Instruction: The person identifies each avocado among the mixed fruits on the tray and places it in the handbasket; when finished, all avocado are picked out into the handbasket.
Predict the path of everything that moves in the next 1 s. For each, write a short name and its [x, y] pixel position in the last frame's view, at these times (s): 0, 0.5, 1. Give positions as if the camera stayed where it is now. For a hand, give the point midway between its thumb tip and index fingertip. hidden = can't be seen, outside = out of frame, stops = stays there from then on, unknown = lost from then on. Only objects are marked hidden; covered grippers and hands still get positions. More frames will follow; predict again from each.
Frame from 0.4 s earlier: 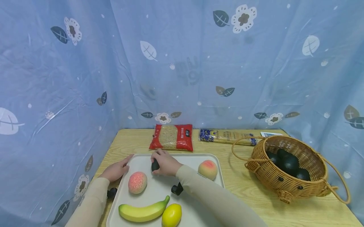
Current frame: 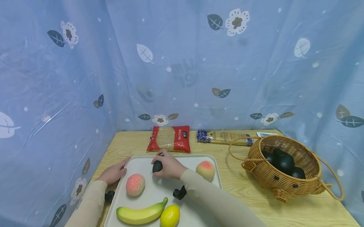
dark green avocado: [158, 167] [178, 157] [203, 153]
right hand: [153, 171] [171, 159] [197, 153]

